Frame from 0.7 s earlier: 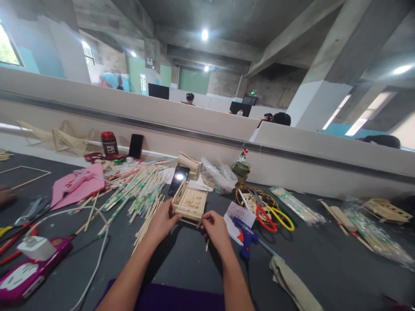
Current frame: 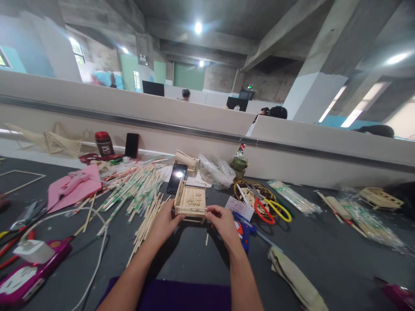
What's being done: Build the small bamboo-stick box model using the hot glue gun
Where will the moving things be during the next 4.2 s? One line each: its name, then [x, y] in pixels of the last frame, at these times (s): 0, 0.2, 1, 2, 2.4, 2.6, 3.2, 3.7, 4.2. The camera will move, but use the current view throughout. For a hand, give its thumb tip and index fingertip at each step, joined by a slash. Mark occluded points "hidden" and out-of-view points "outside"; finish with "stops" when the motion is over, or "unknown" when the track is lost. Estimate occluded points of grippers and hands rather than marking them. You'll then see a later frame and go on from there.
left hand: [182, 214]/[181, 203] [182, 214]/[182, 204] [184, 214]/[178, 210] [173, 205]/[171, 191] [183, 212]/[187, 216] [187, 212]/[186, 220] [179, 204]/[180, 203] [178, 203]/[178, 200] [177, 203]/[178, 199]
right hand: [207, 214]/[204, 210] [207, 213]/[204, 211] [211, 213]/[209, 209] [218, 203]/[218, 201] [192, 213]/[194, 209] [188, 217]/[185, 207] [227, 201]/[223, 203] [213, 213]/[210, 213] [235, 201]/[230, 206]

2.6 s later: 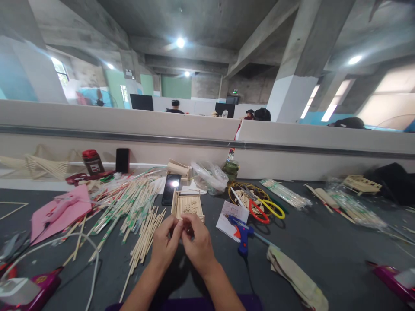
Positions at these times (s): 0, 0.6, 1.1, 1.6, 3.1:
left hand: [182, 224]/[182, 232] [173, 217]/[174, 215] [172, 216]/[172, 213] stops
right hand: [184, 229]/[180, 219] [221, 207]/[217, 210] [209, 220]/[206, 221] [228, 206]/[224, 212] [208, 224]/[204, 221]

